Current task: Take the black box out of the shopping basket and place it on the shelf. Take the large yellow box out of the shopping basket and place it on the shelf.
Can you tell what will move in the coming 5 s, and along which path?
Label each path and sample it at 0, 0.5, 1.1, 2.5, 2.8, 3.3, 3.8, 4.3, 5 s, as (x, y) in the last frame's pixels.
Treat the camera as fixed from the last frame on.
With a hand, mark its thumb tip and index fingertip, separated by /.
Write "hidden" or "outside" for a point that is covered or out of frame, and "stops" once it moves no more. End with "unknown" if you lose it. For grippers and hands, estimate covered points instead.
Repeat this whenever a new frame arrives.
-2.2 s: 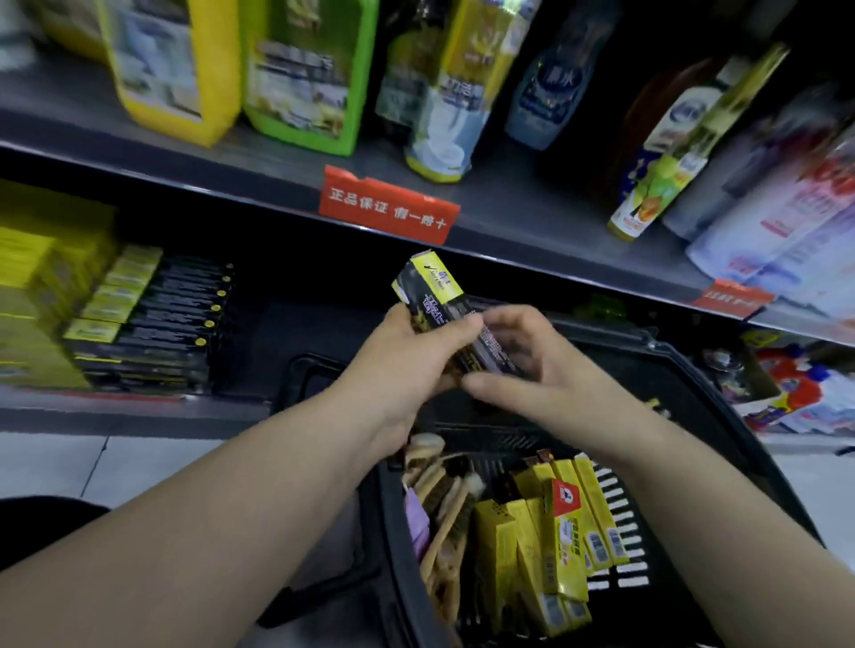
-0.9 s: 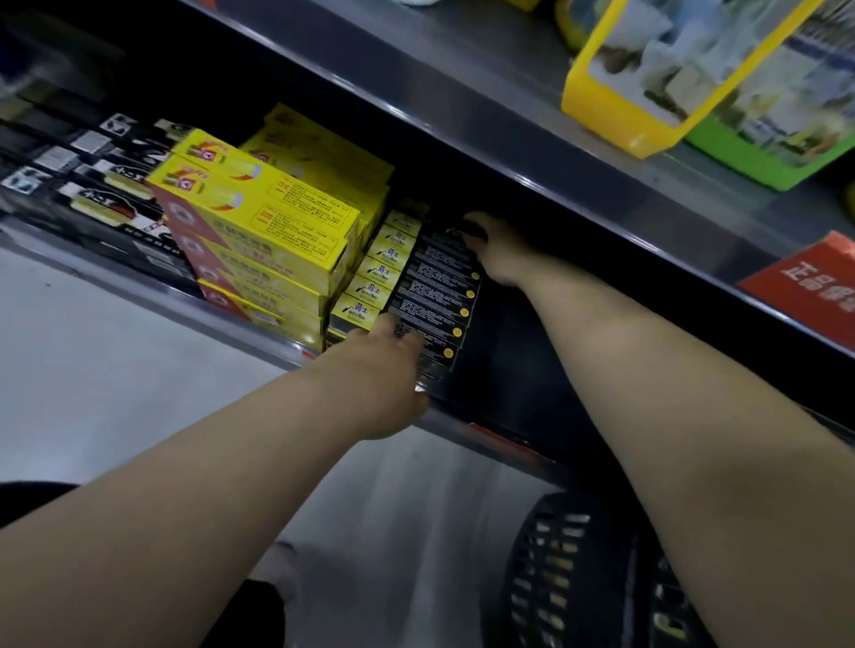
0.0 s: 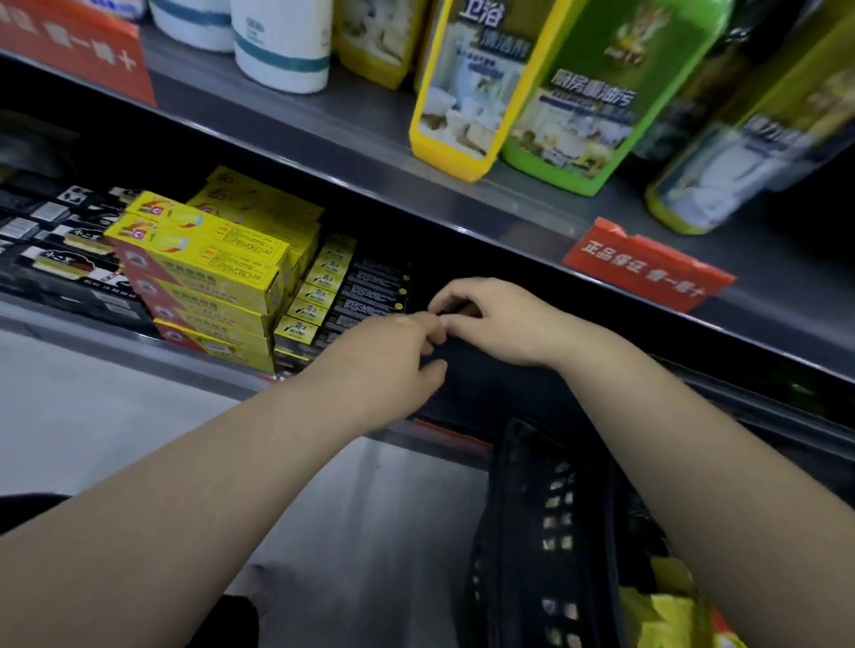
yellow box with red end: (723, 632) (723, 632) outside (472, 390) (362, 293) (246, 202) (206, 203) (208, 203) (324, 257)
left hand: (447, 357)/(449, 331) (723, 555)/(733, 549) outside/(788, 647) (484, 351)/(461, 335) (366, 289)/(368, 327) (247, 316)/(233, 235) (250, 326)/(233, 230) (257, 314)/(235, 232) (732, 559)/(736, 537)
right hand: (432, 319)/(424, 310) (717, 550)/(706, 543) outside (458, 496)/(488, 360) (396, 336)/(403, 304) (289, 207)/(309, 181) (250, 229)/(260, 204) (283, 235)/(303, 213) (694, 534)/(677, 519)

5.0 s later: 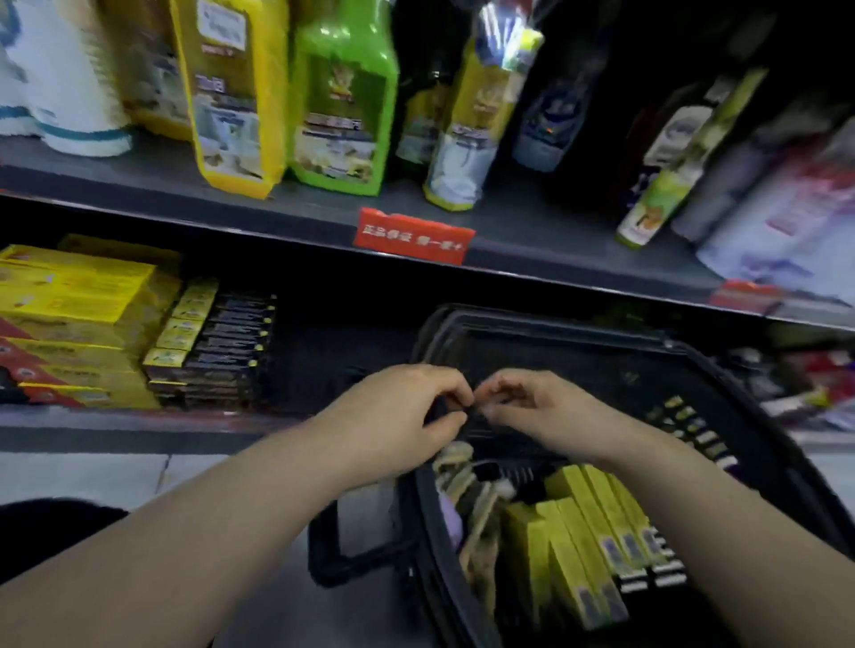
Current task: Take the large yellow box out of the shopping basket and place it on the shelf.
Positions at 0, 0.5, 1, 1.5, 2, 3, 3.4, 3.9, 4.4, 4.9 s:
large yellow shoe polish box: (528, 561) (528, 561) (530, 567) (542, 554) (541, 497) (519, 474) (540, 425) (417, 362) (219, 347) (208, 336)
large yellow shoe polish box: (570, 568) (570, 568) (570, 568) (570, 568) (570, 568) (552, 555) (593, 433) (500, 366) (263, 322) (340, 334)
left hand: (474, 409)/(486, 399) (553, 493)/(559, 489) (549, 494)/(558, 494) (529, 477)/(533, 452) (550, 468)/(535, 483) (528, 461)/(496, 444) (532, 399)/(523, 401) (420, 331)/(418, 340) (265, 305)/(283, 329) (206, 319)/(196, 320)
right hand: (480, 414)/(468, 407) (543, 540)/(533, 506) (540, 563)/(518, 504) (571, 557)/(529, 496) (590, 479)/(558, 415) (535, 504)/(539, 480) (599, 373)/(580, 386) (504, 282)/(486, 309) (281, 322)/(268, 336) (354, 335)/(359, 328)

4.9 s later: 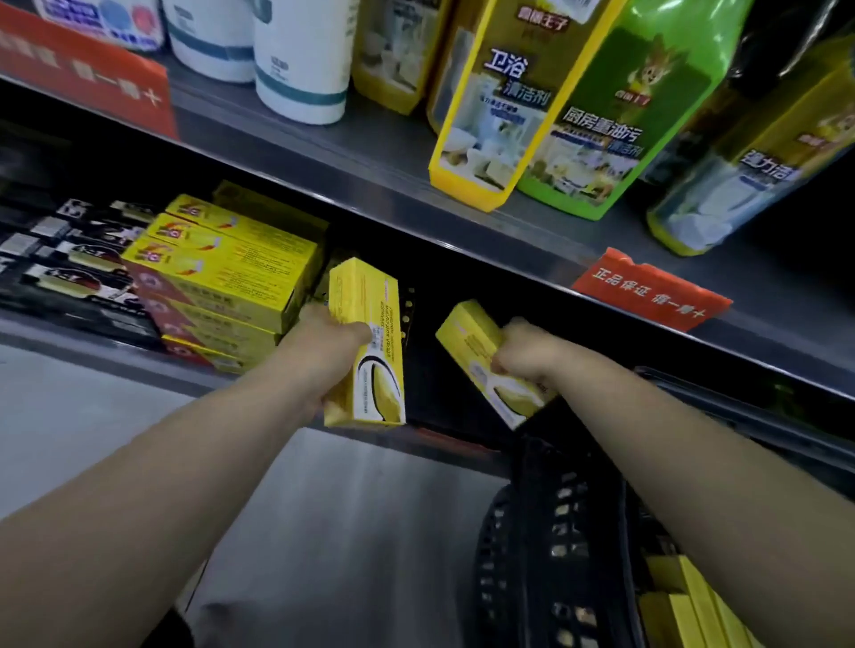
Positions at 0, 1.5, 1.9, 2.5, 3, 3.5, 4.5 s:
large yellow shoe polish box: (365, 345) (394, 338) (482, 331) (432, 370) (443, 374) (455, 379) (455, 379)
large yellow shoe polish box: (492, 363) (455, 410) stops
large yellow shoe polish box: outside outside outside outside outside outside (655, 555)
left hand: (364, 323)/(348, 317) (386, 327)/(391, 325) (386, 353)/(394, 317) (392, 377)/(401, 338) (531, 391)/(530, 363) (769, 568)/(762, 541) (767, 585)/(687, 503)
right hand: (498, 361)/(500, 351) (415, 327)/(405, 337) (478, 317)/(497, 294) (450, 415)/(440, 350) (510, 376)/(501, 348) (703, 596)/(695, 578) (787, 580)/(749, 545)

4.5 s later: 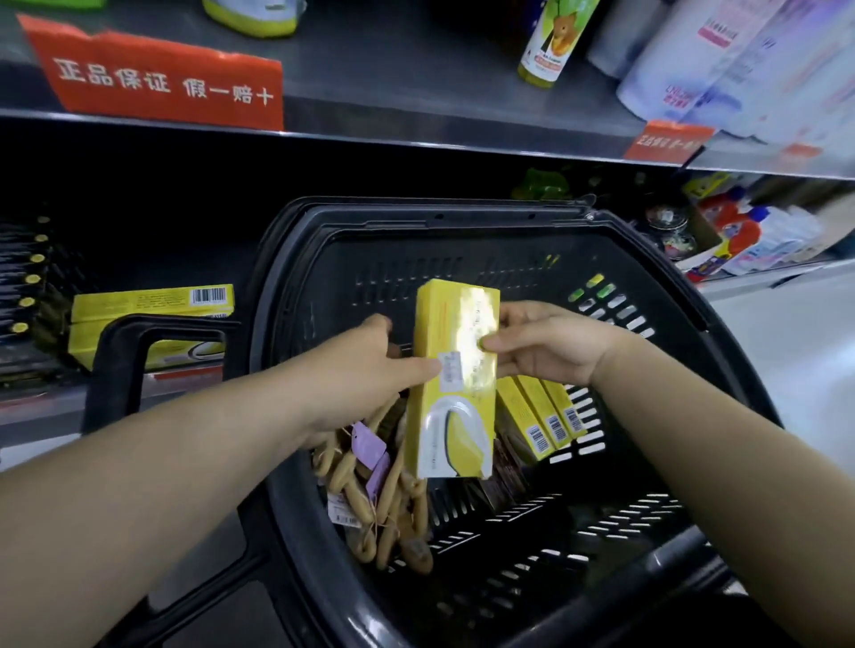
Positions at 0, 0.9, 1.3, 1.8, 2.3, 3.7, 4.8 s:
large yellow shoe polish box: (453, 379) (417, 372) (424, 350) (289, 325) (29, 335) outside (159, 260)
large yellow shoe polish box: (525, 418) (506, 409) (541, 315) (356, 279) (19, 239) hidden (148, 281)
left hand: (444, 358)/(400, 320) (424, 364)/(409, 352) (421, 335)/(409, 333) (254, 257)/(307, 282) outside outside outside
right hand: (480, 345)/(451, 330) (516, 415)/(522, 368) (556, 310)/(519, 308) (369, 235)/(328, 270) (49, 205)/(18, 233) outside (178, 277)/(171, 243)

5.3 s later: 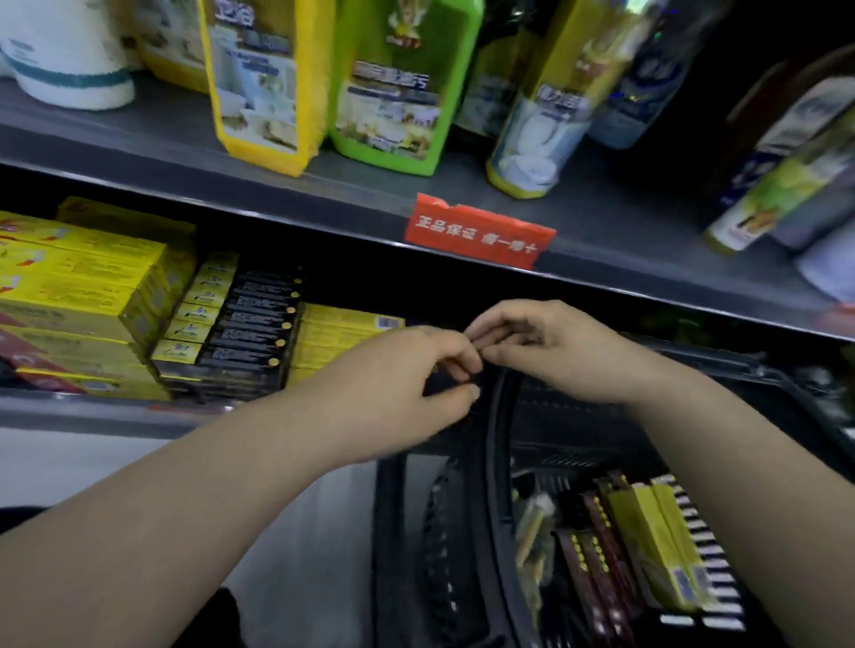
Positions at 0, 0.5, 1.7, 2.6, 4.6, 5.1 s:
large yellow shoe polish box: (655, 545) (661, 536) (614, 507) (585, 424) (301, 325) (393, 293)
large yellow shoe polish box: (684, 541) (684, 541) (674, 539) (690, 443) hidden hidden
left hand: (484, 385)/(494, 370) (632, 505)/(641, 506) (621, 501)/(600, 478) (622, 379)/(603, 392) (284, 310)/(286, 323) (312, 310)/(312, 303)
right hand: (479, 356)/(464, 344) (669, 567)/(677, 535) (664, 548)/(687, 539) (734, 480)/(656, 445) (323, 293)/(320, 309) (392, 279)/(405, 261)

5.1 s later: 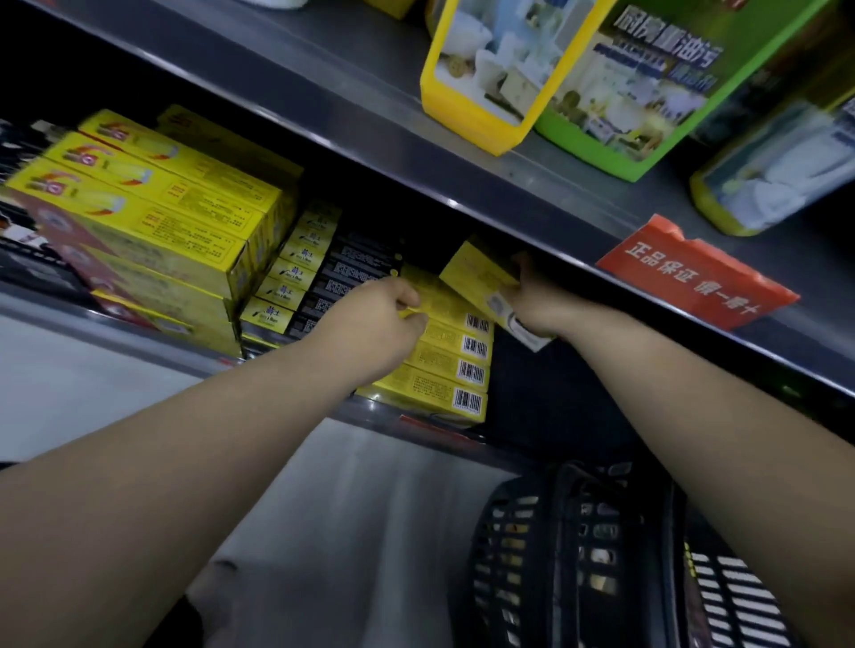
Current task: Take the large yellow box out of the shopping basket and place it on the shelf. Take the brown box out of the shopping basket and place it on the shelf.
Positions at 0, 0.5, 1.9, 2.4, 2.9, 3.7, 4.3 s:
large yellow shoe polish box: (496, 295) (437, 264) (452, 271) stops
left hand: (426, 308)/(421, 295) (425, 315)/(424, 296) outside outside outside/(757, 620) (807, 645)/(762, 595) outside/(831, 560)
right hand: (502, 281)/(516, 261) (452, 264)/(447, 261) (672, 639)/(656, 614) (633, 617)/(625, 565) outside/(802, 616) outside/(695, 641) (788, 621)/(781, 636)

